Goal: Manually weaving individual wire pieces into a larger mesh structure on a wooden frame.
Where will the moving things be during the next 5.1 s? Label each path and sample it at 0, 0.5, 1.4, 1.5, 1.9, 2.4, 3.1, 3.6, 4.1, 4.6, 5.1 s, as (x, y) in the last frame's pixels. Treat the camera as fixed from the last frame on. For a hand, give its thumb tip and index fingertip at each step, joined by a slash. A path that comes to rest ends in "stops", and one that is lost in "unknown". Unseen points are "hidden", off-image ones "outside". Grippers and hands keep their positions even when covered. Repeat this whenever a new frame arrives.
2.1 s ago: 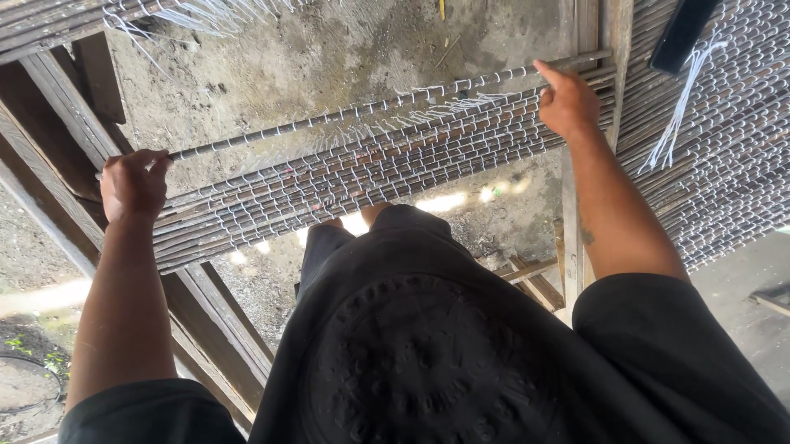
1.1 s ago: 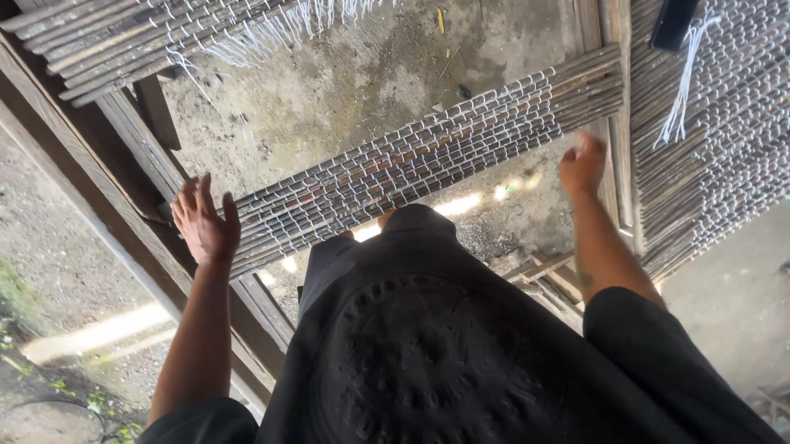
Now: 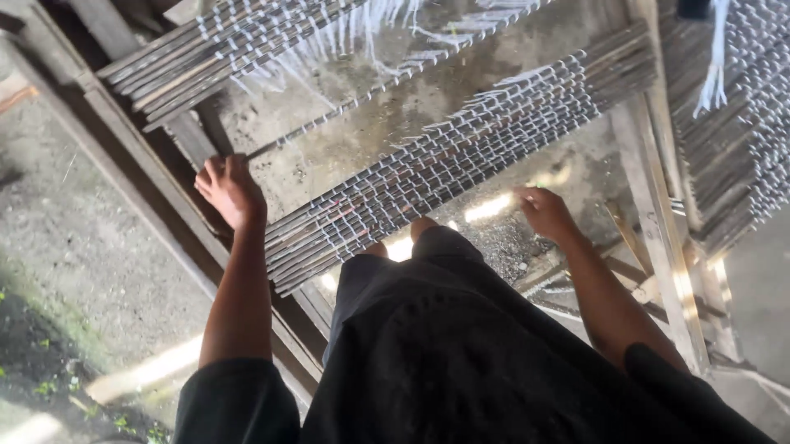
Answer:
metal rod with white wire loops: (397, 80) (444, 115) (412, 137) (410, 138) (407, 139) (409, 140) (411, 138) (411, 134) (412, 134) (418, 130) (422, 130)
left hand: (243, 168)/(240, 163) (266, 205)/(274, 201) (295, 220)/(298, 188) (298, 222)/(297, 189) (288, 227)/(299, 190) (297, 222)/(292, 189) (288, 230)/(290, 197) (289, 235)/(290, 196) (287, 236)/(289, 196) (291, 237)/(288, 202) (286, 240)/(289, 197)
right hand: (518, 200)/(517, 195) (394, 194)/(383, 185) (334, 206)/(308, 180) (333, 203)/(310, 179) (330, 203)/(310, 178) (340, 196)/(326, 170) (364, 178)/(358, 155) (359, 183)/(343, 161) (355, 185)/(334, 164) (378, 178)/(366, 174) (375, 175)/(354, 153)

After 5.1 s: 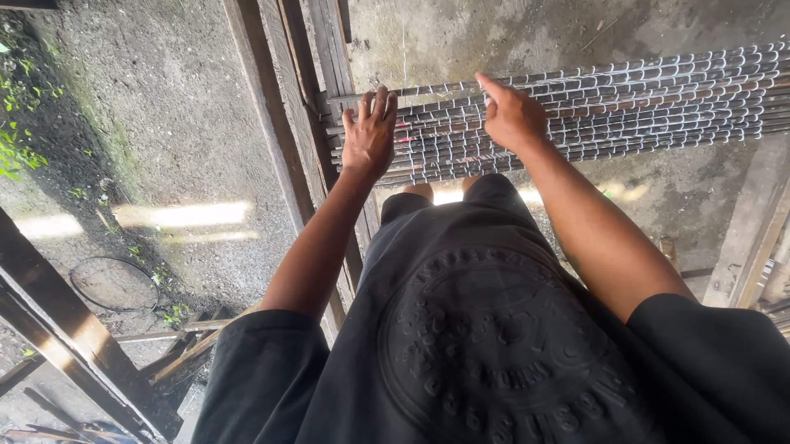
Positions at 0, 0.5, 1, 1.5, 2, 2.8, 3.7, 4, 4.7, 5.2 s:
metal rod with white wire loops: (574, 72) (573, 72) (574, 69) (576, 71) (577, 71) (577, 71) (577, 69) (579, 69) (582, 72) (592, 71)
right hand: (493, 104)/(482, 71) (508, 96)/(507, 65) (498, 99)/(489, 69) (505, 97)/(495, 68) (539, 89)/(549, 62) (528, 99)/(521, 69) (548, 91)/(557, 58) (548, 98)/(540, 67) (589, 96)/(595, 60) (595, 90)/(584, 61)

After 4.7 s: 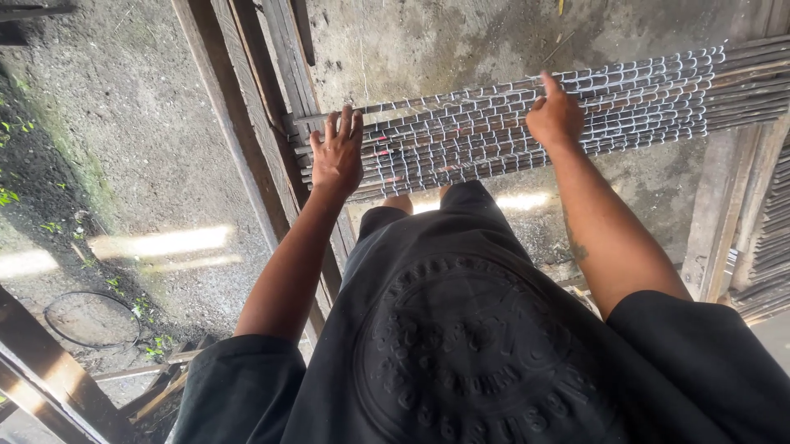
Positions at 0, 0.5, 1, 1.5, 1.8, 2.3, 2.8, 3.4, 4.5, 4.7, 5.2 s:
metal rod with white wire loops: (533, 83) (543, 81) (551, 77) stops
left hand: (339, 157)/(359, 111) (344, 157)/(358, 111) (351, 155)/(354, 111) stops
right hand: (545, 105)/(547, 72) (550, 99)/(537, 73) (547, 100)/(528, 75) (541, 107)/(517, 84) (551, 102)/(532, 77) (577, 92)/(566, 66) (587, 90)/(580, 57) (570, 100)/(555, 69) (617, 91)/(599, 60) (625, 81)/(616, 51) (614, 85)/(605, 58)

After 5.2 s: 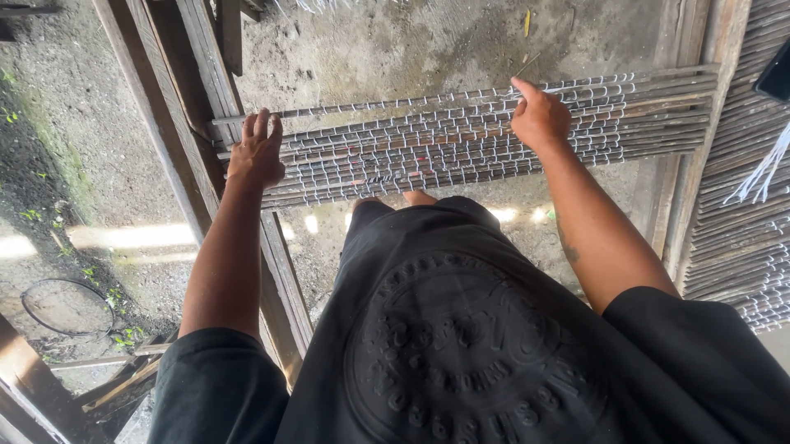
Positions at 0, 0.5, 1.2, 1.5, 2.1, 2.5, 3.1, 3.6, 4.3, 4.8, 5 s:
right hand: (525, 105)/(517, 78) (537, 109)/(528, 77) (560, 115)/(549, 79) (578, 106)/(580, 72) (571, 108)/(556, 77) (562, 101)/(553, 73) (592, 114)/(589, 72) (594, 102)/(583, 70) (591, 98)/(580, 69) (609, 102)/(595, 71) (630, 101)/(626, 61)

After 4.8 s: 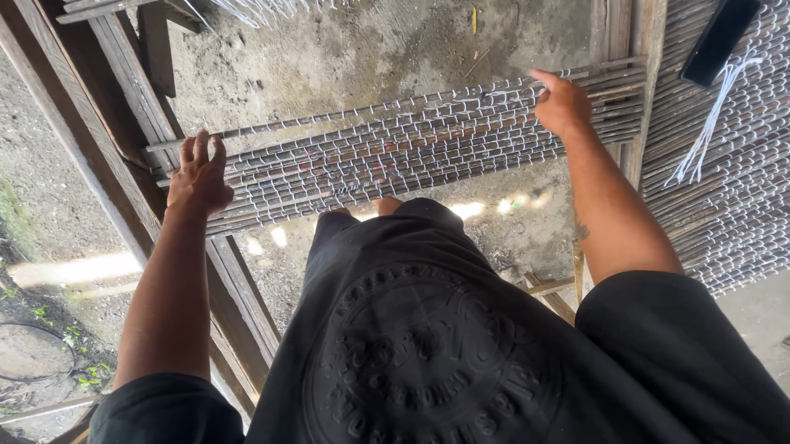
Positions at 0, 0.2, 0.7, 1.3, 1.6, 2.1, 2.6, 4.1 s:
metal rod with white wire loops: (396, 104) (396, 103) (396, 101) (395, 103) (392, 105) (393, 104) (402, 104) (374, 112)
left hand: (212, 189)/(220, 136) (215, 189)/(221, 137) (216, 190)/(219, 135) (217, 191)/(220, 136) (215, 191)/(221, 135) (216, 190)/(218, 136) (219, 166)/(204, 131) (197, 133)/(195, 132)
right hand: (549, 98)/(534, 69) (569, 95)/(562, 57) (556, 99)/(542, 68) (582, 90)/(576, 57) (591, 93)/(581, 55) (584, 99)/(567, 64) (581, 93)/(579, 68) (349, 155)/(339, 144)

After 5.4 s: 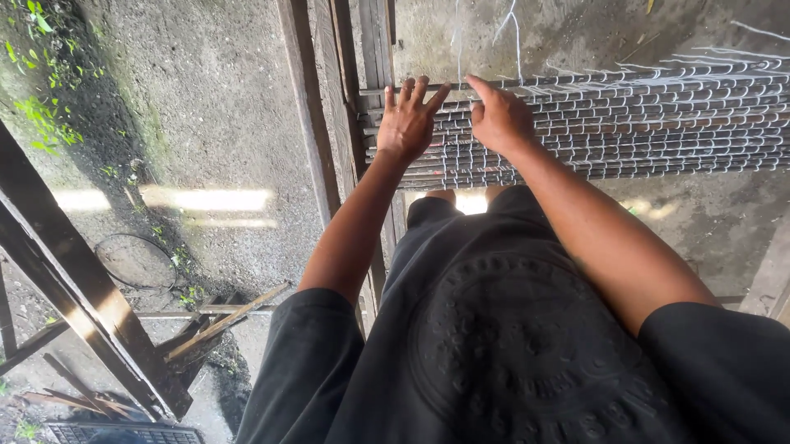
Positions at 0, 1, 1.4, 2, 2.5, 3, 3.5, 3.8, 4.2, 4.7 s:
left hand: (419, 117)/(449, 83) (417, 115)/(434, 86) (412, 120)/(434, 86) (411, 119)/(433, 88) (405, 128)/(431, 87) (407, 132)/(430, 88) stops
right hand: (478, 106)/(470, 74) (508, 101)/(508, 67) (521, 98)/(520, 69) (508, 111)/(495, 79) (555, 103)/(562, 65) (551, 107)/(548, 72) (549, 101)/(545, 66) (562, 104)/(563, 68) (585, 98)/(588, 65) (618, 111)/(627, 69)

